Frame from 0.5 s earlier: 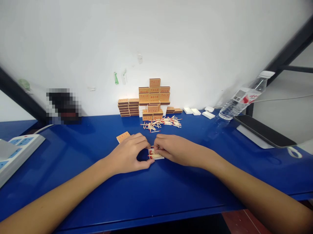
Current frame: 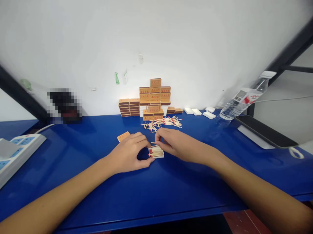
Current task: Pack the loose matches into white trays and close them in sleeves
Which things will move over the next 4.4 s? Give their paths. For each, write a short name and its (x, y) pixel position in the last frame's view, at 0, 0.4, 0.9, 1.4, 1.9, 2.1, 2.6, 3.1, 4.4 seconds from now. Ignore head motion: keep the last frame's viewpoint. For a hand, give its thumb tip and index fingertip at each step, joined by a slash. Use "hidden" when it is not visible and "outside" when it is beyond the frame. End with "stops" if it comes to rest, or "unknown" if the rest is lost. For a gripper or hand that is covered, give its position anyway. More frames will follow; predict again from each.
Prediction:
white tray with matches: (156, 152) (156, 152) (155, 146) (153, 142) (154, 148) (154, 149) (158, 160) (159, 166) (153, 148)
left hand: (153, 159)/(150, 152) (153, 157)/(150, 152) (151, 151)/(148, 145) (151, 146)/(148, 141) (153, 152)/(149, 147) (152, 153)/(149, 147) (154, 168)/(150, 160) (153, 173)/(151, 164) (148, 154)/(145, 148)
right hand: (159, 143)/(160, 146) (161, 142)/(151, 141) (154, 136)/(154, 138) (154, 138)/(154, 139) (154, 147)/(154, 148) (156, 146)/(156, 148) (162, 150)/(164, 150) (162, 154)/(163, 155) (158, 140)/(159, 142)

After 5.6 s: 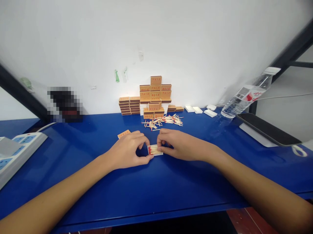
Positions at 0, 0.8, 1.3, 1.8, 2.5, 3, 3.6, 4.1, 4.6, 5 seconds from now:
white tray with matches: (155, 150) (155, 151) (157, 152) (152, 139) (153, 144) (153, 143) (154, 146) (155, 149) (154, 147) (154, 147)
red-tipped match: hidden hidden (155, 131) (163, 124) (153, 140) hidden hidden hidden hidden hidden
red-tipped match: hidden hidden hidden hidden hidden hidden hidden hidden (155, 130) (163, 126)
left hand: (152, 157)/(148, 150) (152, 158)/(148, 151) (153, 159)/(150, 151) (149, 145)/(144, 141) (151, 150)/(146, 145) (150, 149)/(146, 144) (151, 152)/(147, 146) stops
right hand: (160, 149)/(160, 150) (159, 150)/(159, 151) (159, 131)/(162, 132) (166, 128)/(163, 125) (156, 140)/(153, 143) (157, 137)/(156, 141) (160, 141)/(160, 144) (147, 127)/(151, 124) (157, 130)/(159, 133) (164, 126)/(168, 131)

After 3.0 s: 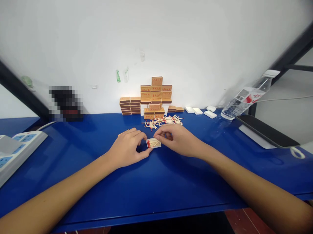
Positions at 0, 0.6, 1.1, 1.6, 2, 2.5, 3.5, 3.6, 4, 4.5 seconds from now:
white tray with matches: (154, 143) (155, 146) (155, 149) (154, 147) (154, 147) (155, 147) (153, 143) (153, 143) (154, 146) (154, 146)
red-tipped match: hidden hidden hidden (156, 130) (164, 126) (168, 136) (152, 141) (153, 141) hidden hidden
left hand: (151, 149)/(146, 144) (152, 152)/(147, 146) (152, 155)/(147, 149) (151, 153)/(147, 147) (150, 153)/(146, 147) (151, 153)/(147, 147) (149, 149)/(145, 144) (149, 149)/(145, 144) (151, 151)/(146, 145) (151, 152)/(147, 146)
right hand: (158, 137)/(157, 141) (160, 141)/(161, 144) (148, 127)/(151, 125) (158, 130)/(159, 133) (165, 126)/(168, 131) (168, 136)/(172, 137) (153, 141)/(154, 141) (154, 141)/(155, 142) (165, 131)/(163, 131) (162, 134)/(158, 133)

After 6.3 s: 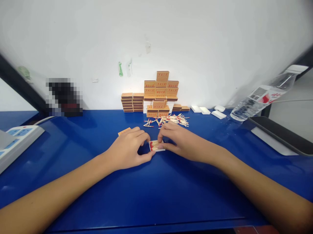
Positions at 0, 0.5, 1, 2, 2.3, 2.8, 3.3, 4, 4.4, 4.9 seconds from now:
small bunch of matches: hidden (163, 128) (166, 127) (167, 134) (168, 128) (167, 128) (166, 130) (157, 145) hidden hidden
right hand: (160, 145)/(160, 145) (166, 127)/(167, 129) (169, 128)/(169, 128) (169, 133)/(168, 132) (170, 127)/(171, 128) (169, 128)/(173, 130) (168, 130)/(171, 133) (158, 144)/(160, 147) (165, 142)/(170, 144) (161, 144)/(165, 147)

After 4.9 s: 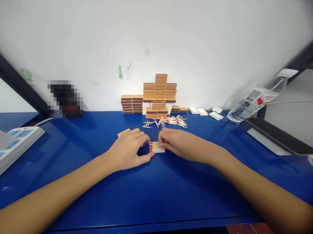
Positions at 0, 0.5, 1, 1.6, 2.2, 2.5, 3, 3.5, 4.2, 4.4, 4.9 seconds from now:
white tray with matches: (157, 148) (158, 148) (159, 149) (159, 148) (159, 150) (160, 149) (158, 145) (158, 139) (156, 140) (157, 138) (158, 138)
brown matchbox sleeve: (123, 133) (123, 133) (123, 133) (123, 133) (123, 133) (123, 133) (125, 137) (127, 139) (141, 138) stops
left hand: (153, 153)/(148, 147) (151, 145)/(151, 147) (152, 148)/(154, 149) (156, 156)/(154, 143) (154, 155)/(153, 148) (156, 156)/(152, 147) (122, 141)/(134, 137) (132, 146)/(136, 138) (144, 144)/(145, 134) (143, 145)/(146, 135) (145, 144)/(148, 133)
right hand: (160, 144)/(163, 147) (161, 144)/(164, 147) (161, 144)/(164, 148) (163, 147)/(165, 150) (157, 147)/(159, 150) (160, 140)/(162, 143) (162, 151)/(160, 144) (161, 145)/(160, 139) (160, 147)/(156, 140) (160, 146)/(156, 139) (162, 144)/(156, 138)

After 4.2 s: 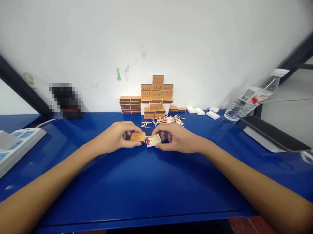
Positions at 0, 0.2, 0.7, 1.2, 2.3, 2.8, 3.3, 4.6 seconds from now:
brown matchbox sleeve: (138, 137) (138, 137) (139, 136) (140, 134) (143, 128) (142, 125) (133, 94) (135, 94)
left hand: (141, 143)/(143, 134) (141, 145)/(144, 135) (142, 144)/(146, 133) (143, 142)/(146, 131) (145, 135)/(142, 122) (142, 132)/(141, 118) (133, 98)/(133, 91) (136, 128)/(137, 128)
right hand: (157, 147)/(153, 140) (157, 145)/(153, 138) (158, 144)/(153, 138) (156, 140)/(154, 134) (143, 145)/(145, 117) (142, 149)/(147, 116) (157, 130)/(152, 122) (193, 108)/(193, 110)

